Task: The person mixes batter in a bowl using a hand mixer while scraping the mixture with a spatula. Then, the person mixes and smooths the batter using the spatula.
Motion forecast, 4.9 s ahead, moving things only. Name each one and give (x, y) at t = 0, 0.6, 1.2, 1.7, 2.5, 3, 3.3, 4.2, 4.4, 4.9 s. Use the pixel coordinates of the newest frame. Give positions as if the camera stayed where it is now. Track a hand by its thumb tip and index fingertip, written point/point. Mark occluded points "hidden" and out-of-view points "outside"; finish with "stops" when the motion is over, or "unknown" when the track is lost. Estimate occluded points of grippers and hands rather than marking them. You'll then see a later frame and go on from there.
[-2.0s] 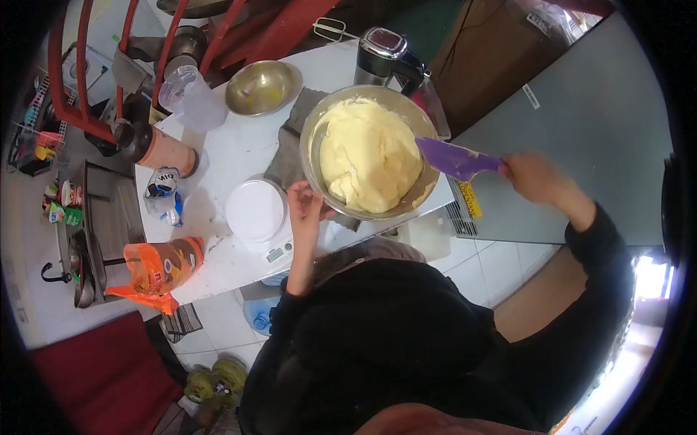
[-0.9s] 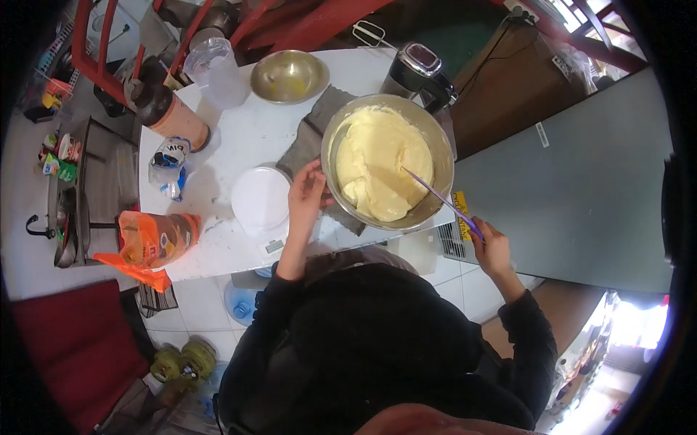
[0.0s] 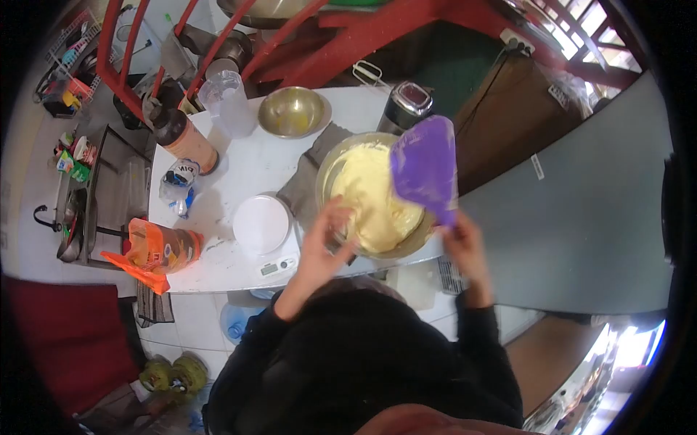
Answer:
purple spatula: (431, 187) (255, 168) (293, 151) (299, 150) (295, 151) (294, 151) (290, 149) (304, 150) (302, 151) (298, 151)
black and steel hand mixer: (406, 109) (406, 109) (450, 99) (407, 217) (363, 223) (360, 186) (398, 175) (370, 192) (400, 188) (395, 195)
left hand: (357, 236)/(342, 203) (305, 211)/(291, 195) (318, 198)/(311, 188) (318, 196)/(312, 185) (315, 196)/(307, 184) (316, 197)/(311, 187) (318, 197)/(313, 185) (317, 198)/(314, 195) (318, 198)/(314, 195) (317, 198)/(312, 189)
right hand: (440, 232)/(435, 219) (440, 142)/(453, 124) (478, 119)/(478, 117) (454, 193)/(446, 220) (416, 190)/(419, 221) (402, 151)/(405, 182) (430, 140)/(430, 170) (411, 154)/(409, 187) (443, 153)/(438, 184) (442, 162)/(438, 193)

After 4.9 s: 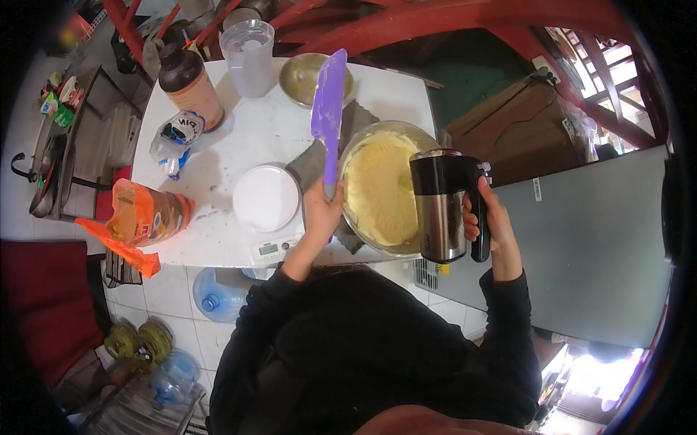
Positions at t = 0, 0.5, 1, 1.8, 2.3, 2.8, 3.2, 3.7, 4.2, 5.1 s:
black and steel hand mixer: (445, 202) (429, 237) (441, 190) (445, 183) (421, 214) (471, 228) (429, 191) (455, 239) (452, 186) (449, 218)
right hand: (485, 177)/(473, 205) (470, 215)/(461, 247) (481, 166)/(467, 197) (488, 154)/(471, 184) (469, 188)/(452, 222) (499, 204)/(489, 235) (464, 165)/(450, 199) (492, 219)/(482, 253) (494, 167)/(475, 194) (485, 199)/(474, 227)

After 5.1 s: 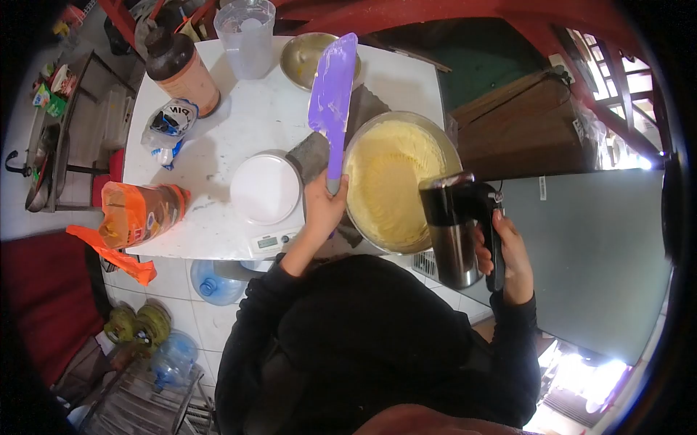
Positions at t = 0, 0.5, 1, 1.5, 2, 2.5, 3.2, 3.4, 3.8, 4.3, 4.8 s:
black and steel hand mixer: (458, 225) (437, 205) (435, 238) (470, 192) (433, 248) (460, 185) (439, 186) (471, 208) (436, 223) (463, 228) (422, 201)
right hand: (498, 210)/(483, 237) (484, 184)/(468, 215) (481, 230)/(462, 256) (517, 176)/(497, 202) (498, 236)/(475, 267) (512, 167)/(489, 196) (496, 170)/(469, 197) (517, 194)/(497, 218) (490, 198)/(468, 231) (507, 210)/(490, 237) (482, 178)/(456, 211)

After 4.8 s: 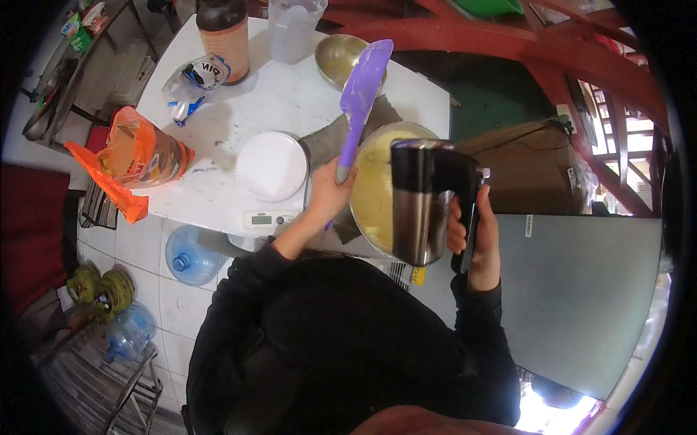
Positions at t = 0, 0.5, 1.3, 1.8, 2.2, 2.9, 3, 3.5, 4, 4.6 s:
black and steel hand mixer: (429, 198) (446, 254) (446, 258) (459, 199) (434, 249) (449, 246) (434, 254) (457, 202) (425, 239) (462, 245)
right hand: (486, 186)/(459, 212) (499, 241)/(476, 267) (498, 252)/(474, 273) (509, 194)/(485, 211) (493, 249)/(464, 270) (492, 240)/(472, 262) (478, 250)/(459, 271) (505, 192)/(482, 214) (489, 233)/(462, 260) (509, 234)/(484, 258)

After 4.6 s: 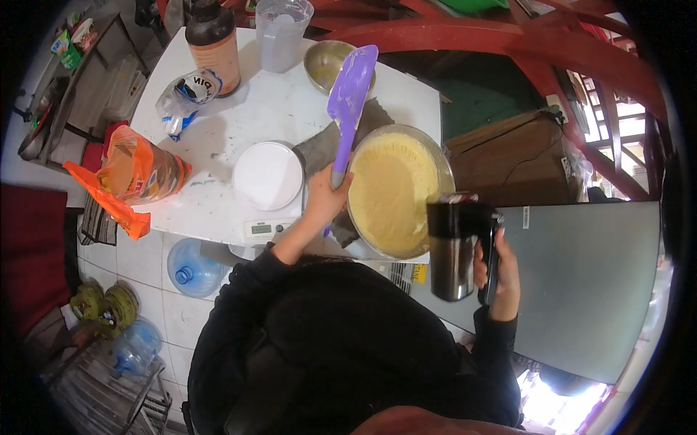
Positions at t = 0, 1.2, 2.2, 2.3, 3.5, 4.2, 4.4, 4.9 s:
black and steel hand mixer: (458, 241) (429, 252) (445, 252) (434, 252) (439, 193) (427, 190) (452, 192) (439, 215)
right hand: (504, 228)/(482, 253) (482, 262)/(460, 279) (486, 248)/(470, 267) (482, 250)/(464, 271) (488, 174)/(466, 197) (486, 183)/(457, 205) (506, 182)/(481, 198) (489, 197)/(468, 224)

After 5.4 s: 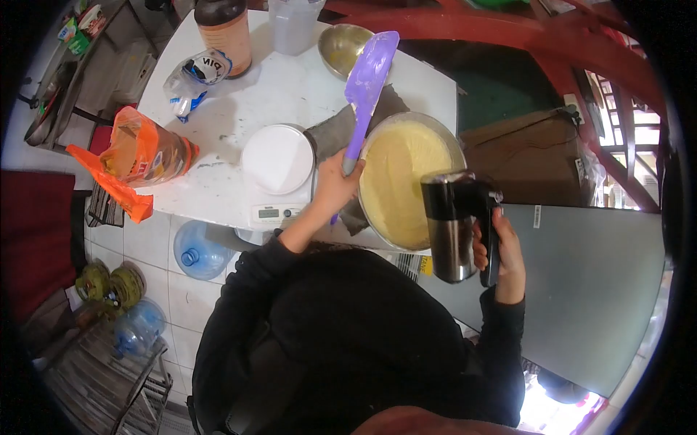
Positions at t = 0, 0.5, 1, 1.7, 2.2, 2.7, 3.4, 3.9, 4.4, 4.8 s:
black and steel hand mixer: (456, 222) (424, 209) (472, 216) (478, 192) (437, 209) (480, 218) (478, 181) (457, 236) (491, 193) (469, 247)
right hand: (498, 207)/(482, 232) (483, 203)/(458, 229) (515, 205)/(496, 227) (528, 190)/(502, 207) (486, 208)/(465, 230) (524, 212)/(502, 230) (529, 179)/(502, 197) (508, 229)/(484, 252) (543, 196)/(515, 210) (517, 244)/(491, 268)

